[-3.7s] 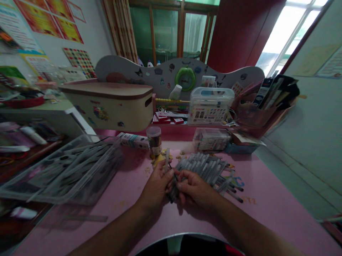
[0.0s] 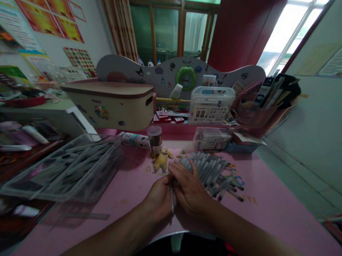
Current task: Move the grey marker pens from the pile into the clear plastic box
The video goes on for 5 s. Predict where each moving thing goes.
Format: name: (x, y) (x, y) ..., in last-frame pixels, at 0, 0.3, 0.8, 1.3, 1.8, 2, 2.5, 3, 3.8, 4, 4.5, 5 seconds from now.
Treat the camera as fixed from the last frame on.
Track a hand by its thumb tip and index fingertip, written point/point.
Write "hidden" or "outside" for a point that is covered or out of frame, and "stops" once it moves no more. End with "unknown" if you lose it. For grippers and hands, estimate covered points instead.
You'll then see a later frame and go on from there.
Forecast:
grey marker pen: (172, 195) (171, 192) (150, 154) hidden hidden hidden hidden hidden hidden hidden hidden hidden
grey marker pen: hidden hidden hidden hidden hidden hidden hidden (176, 165) (174, 164) (174, 164) (171, 170) (167, 169)
left hand: (178, 173)/(184, 165) (176, 172)/(179, 167) (160, 159)/(159, 164) unknown
right hand: (179, 185)/(166, 168) (183, 187)/(172, 165) (190, 172)/(185, 159) (189, 175)/(182, 164) (192, 173)/(185, 161) (193, 170)/(185, 159) (193, 171)/(187, 159) (189, 169)/(187, 153) (181, 177)/(173, 177) (181, 175)/(172, 177) (188, 163)/(188, 170) (190, 162)/(194, 175)

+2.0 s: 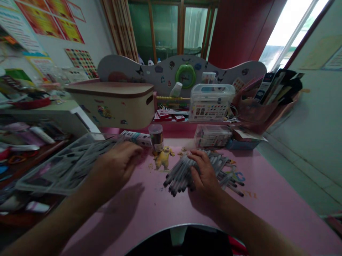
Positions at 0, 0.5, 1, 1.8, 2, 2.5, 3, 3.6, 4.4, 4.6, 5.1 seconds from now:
grey marker pen: hidden hidden (177, 161) (175, 161) (175, 161) (173, 166) (169, 165) (167, 161) stops
left hand: (140, 155)/(143, 154) (166, 182)/(167, 180) (165, 161)/(168, 162) (183, 164)/(188, 165) (181, 163)/(186, 165) (177, 161)/(178, 161) (179, 172)/(182, 163) (173, 158)/(175, 159) (175, 159)/(176, 161) (175, 160)/(177, 162) (172, 158)/(174, 159)
right hand: (194, 167)/(186, 156) (194, 167)/(187, 156) (190, 165)/(187, 150) (182, 173)/(174, 173) (182, 171)/(173, 174) (189, 159)/(189, 167) (190, 158)/(195, 171) (190, 158)/(190, 168) (189, 160)/(188, 168) (188, 163)/(191, 169) (185, 166)/(190, 167)

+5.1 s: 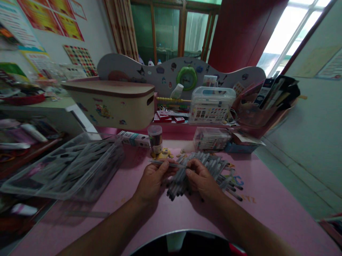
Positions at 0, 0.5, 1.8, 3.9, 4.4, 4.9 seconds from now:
grey marker pen: (167, 164) (164, 162) (177, 182) hidden hidden hidden
grey marker pen: hidden hidden hidden (171, 172) (172, 169) (176, 159)
left hand: (171, 160)/(173, 162) (165, 157)/(167, 160) (176, 171)/(182, 167) (115, 145)/(121, 138) (166, 172)/(166, 173) (166, 165)/(166, 165)
right hand: (184, 169)/(189, 171) (185, 168)/(187, 174) (183, 180)/(175, 172) (188, 176)/(181, 167) (189, 176)/(183, 166) (191, 169)/(190, 153)

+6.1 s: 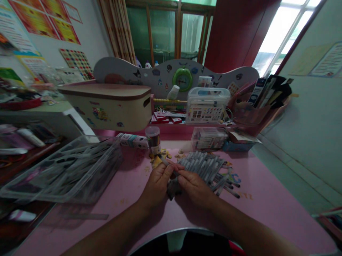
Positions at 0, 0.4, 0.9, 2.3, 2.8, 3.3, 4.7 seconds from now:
grey marker pen: (170, 166) (170, 166) (167, 165) (162, 168) (165, 166) (162, 163) (169, 181)
left hand: (174, 165)/(177, 172) (175, 165)/(177, 172) (172, 163)/(174, 171) (174, 167)/(175, 165) (170, 163)/(172, 165) (164, 160)/(167, 164) (170, 166)/(172, 167)
right hand: (177, 177)/(166, 179) (176, 175)/(169, 178) (176, 181)/(165, 173) (187, 160)/(191, 173) (183, 170)/(184, 168) (182, 171)/(185, 171) (189, 173)/(188, 165)

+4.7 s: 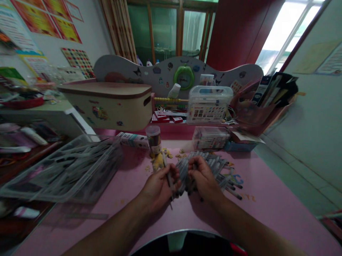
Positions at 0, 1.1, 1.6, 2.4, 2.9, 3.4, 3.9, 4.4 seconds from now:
grey marker pen: (169, 181) (157, 161) hidden hidden hidden hidden hidden hidden
grey marker pen: hidden hidden hidden (171, 174) (171, 174) (170, 167) (174, 165) (174, 166)
left hand: (171, 166)/(173, 167) (166, 165)/(166, 168) unknown
right hand: (190, 174)/(189, 165) (187, 171)/(182, 161) (187, 173)/(181, 164) (188, 172)/(182, 163) (190, 170)/(183, 161) (189, 170)/(183, 162) (185, 170)/(179, 168) (179, 174)/(169, 174)

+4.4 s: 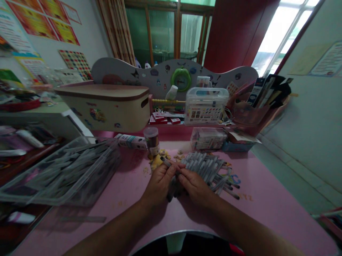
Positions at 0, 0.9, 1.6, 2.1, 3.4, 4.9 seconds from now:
grey marker pen: (172, 166) (170, 167) (164, 193) (163, 168) (162, 166) (150, 159)
left hand: (177, 165)/(179, 171) (175, 163)/(177, 169) (180, 178)/(177, 173) (177, 169)/(177, 165) (171, 163)/(173, 164) (144, 150)/(150, 154)
right hand: (176, 175)/(166, 175) (176, 177)/(175, 188) (185, 163)/(186, 176) (187, 159)/(192, 173) (184, 164)/(187, 174) (181, 179)/(187, 182)

